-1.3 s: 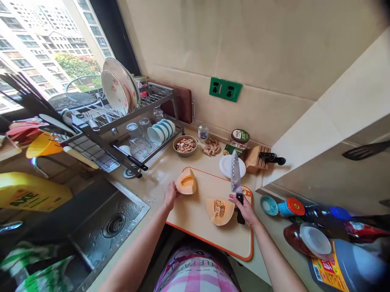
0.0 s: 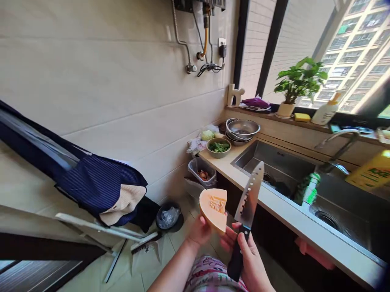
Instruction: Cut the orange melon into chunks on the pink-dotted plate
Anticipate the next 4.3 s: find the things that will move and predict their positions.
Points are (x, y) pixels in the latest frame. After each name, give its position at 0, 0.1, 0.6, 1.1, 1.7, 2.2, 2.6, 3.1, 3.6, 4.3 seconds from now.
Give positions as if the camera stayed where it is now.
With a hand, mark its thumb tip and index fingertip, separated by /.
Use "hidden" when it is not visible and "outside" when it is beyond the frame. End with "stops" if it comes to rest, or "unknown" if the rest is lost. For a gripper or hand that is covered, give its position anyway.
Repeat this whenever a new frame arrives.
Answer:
kitchen knife with black handle: (246, 216) (231, 209) (212, 177) (212, 168) (206, 170) (205, 174) stops
orange melon piece with seeds: (214, 208) (205, 202) (190, 170) (191, 165) (193, 160) (193, 164) (194, 167) (194, 169) (194, 166) (194, 165)
left hand: (201, 222)/(217, 204) (188, 209)/(207, 198) (178, 170)/(191, 165) unknown
right hand: (241, 233)/(233, 227) (226, 224)/(221, 220) (222, 184)/(220, 184) (222, 171)/(219, 173) (213, 174)/(212, 177) (212, 179)/(212, 181) (213, 181)/(212, 184) stops

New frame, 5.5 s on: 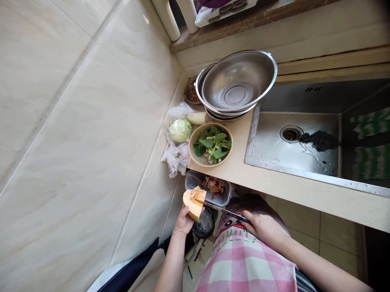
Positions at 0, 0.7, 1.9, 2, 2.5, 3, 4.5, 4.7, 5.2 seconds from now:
kitchen knife with black handle: (224, 211) (224, 215) (228, 195) (227, 192) (224, 184) (223, 184) (221, 205) (223, 200) (221, 201)
left hand: (188, 206)/(191, 194) (183, 216)/(188, 190) (187, 206)/(189, 189) (187, 204)/(190, 188) (188, 202)/(194, 191) (187, 200)/(195, 190) (195, 204)/(187, 192) (193, 204)/(187, 193) (196, 206)/(185, 192)
right hand: (244, 222)/(245, 221) (245, 223)/(247, 227) (250, 198)/(238, 191) (250, 192)/(235, 187) (244, 181)/(232, 179) (242, 179)/(232, 178) (235, 213)/(240, 219) (237, 209)/(242, 215) (236, 210)/(240, 215)

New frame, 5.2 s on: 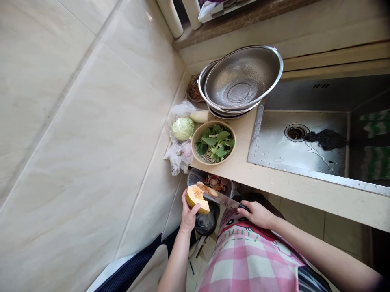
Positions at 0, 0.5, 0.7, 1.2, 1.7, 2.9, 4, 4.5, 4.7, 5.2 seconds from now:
kitchen knife with black handle: (223, 199) (225, 202) (225, 202) (223, 206) (224, 207) (225, 200) (224, 197) (227, 197) (226, 199) (223, 200)
left hand: (199, 204)/(187, 190) (189, 200)/(191, 190) (190, 202)/(191, 190) (189, 202)/(193, 192) (190, 206)/(193, 194) (194, 206)/(189, 193) (188, 202)/(188, 191) (184, 201)/(188, 192) (184, 204)/(188, 193) (187, 210)/(185, 194)
right hand: (239, 208)/(243, 213) (243, 211)/(246, 212) (244, 210)/(248, 211) (241, 214)/(245, 216) (243, 216)/(247, 218) (240, 210)/(245, 214) (242, 207)/(246, 209) (244, 209)/(248, 212) (242, 208)/(247, 213) (238, 206)/(244, 213)

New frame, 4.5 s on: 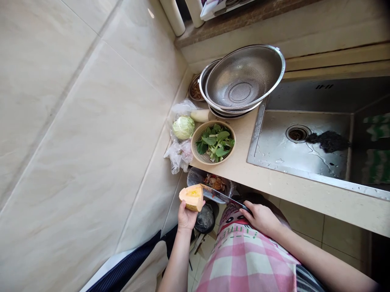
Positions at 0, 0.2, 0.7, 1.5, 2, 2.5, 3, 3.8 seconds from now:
kitchen knife with black handle: (225, 197) (224, 199) (222, 200) (223, 190) (220, 201) (220, 196) (224, 180) (224, 197)
orange melon piece with seeds: (192, 197) (192, 198) (191, 200) (189, 206) (189, 205) (194, 207) (195, 206) (196, 202)
left hand: (183, 200)/(187, 191) (182, 203)/(187, 191) (186, 208)/(184, 192) (172, 212)/(187, 195) (175, 209)/(183, 195) (185, 213)/(187, 194) (187, 211)/(187, 194) (189, 202)/(189, 194)
right hand: (242, 209)/(246, 212) (240, 208)/(244, 213) (236, 206)/(242, 213) (235, 202)/(239, 210) (240, 206)/(247, 207) (236, 195)/(244, 194) (240, 180)/(248, 181) (241, 201)/(247, 202)

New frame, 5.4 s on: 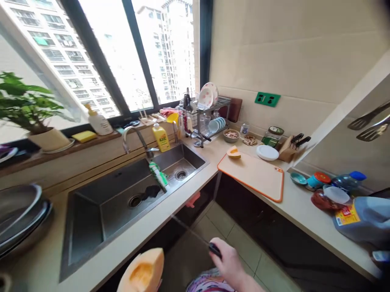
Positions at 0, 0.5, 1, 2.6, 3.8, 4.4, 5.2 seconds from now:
kitchen knife with black handle: (198, 237) (269, 177) (263, 166) (256, 166) (253, 168) (250, 165) (252, 168)
orange melon piece with seeds: hidden (245, 176) (254, 162) (253, 160) (251, 164) (249, 165) (254, 166)
right hand: (212, 252)/(210, 249) (274, 190)/(273, 190) (266, 174)/(264, 176) (261, 174)/(261, 175) (257, 176)/(257, 178) (255, 173)/(254, 175) (253, 174)/(252, 178)

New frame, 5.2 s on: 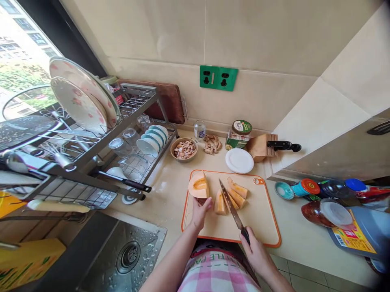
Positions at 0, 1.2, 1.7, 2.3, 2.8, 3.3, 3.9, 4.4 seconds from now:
kitchen knife with black handle: (233, 211) (207, 200) (204, 196) (207, 200) (210, 211) (207, 211) (209, 211) (213, 214)
hollowed orange melon piece: (199, 186) (201, 193) (197, 194) (194, 197) (203, 211) (201, 212) (201, 214) (200, 218)
left hand: (210, 198)/(202, 192) (195, 183)/(195, 186) (189, 187)/(190, 186) (182, 191)/(187, 194) (191, 208)/(196, 207) (191, 212)/(190, 209) (191, 216)/(189, 210) (191, 220)/(188, 213)
right hand: (241, 235)/(239, 232) (215, 219)/(215, 218) (210, 214)/(212, 211) (215, 217)/(216, 215) (223, 231)/(224, 231) (218, 228)/(219, 227) (219, 230)/(220, 228) (224, 233)/(225, 231)

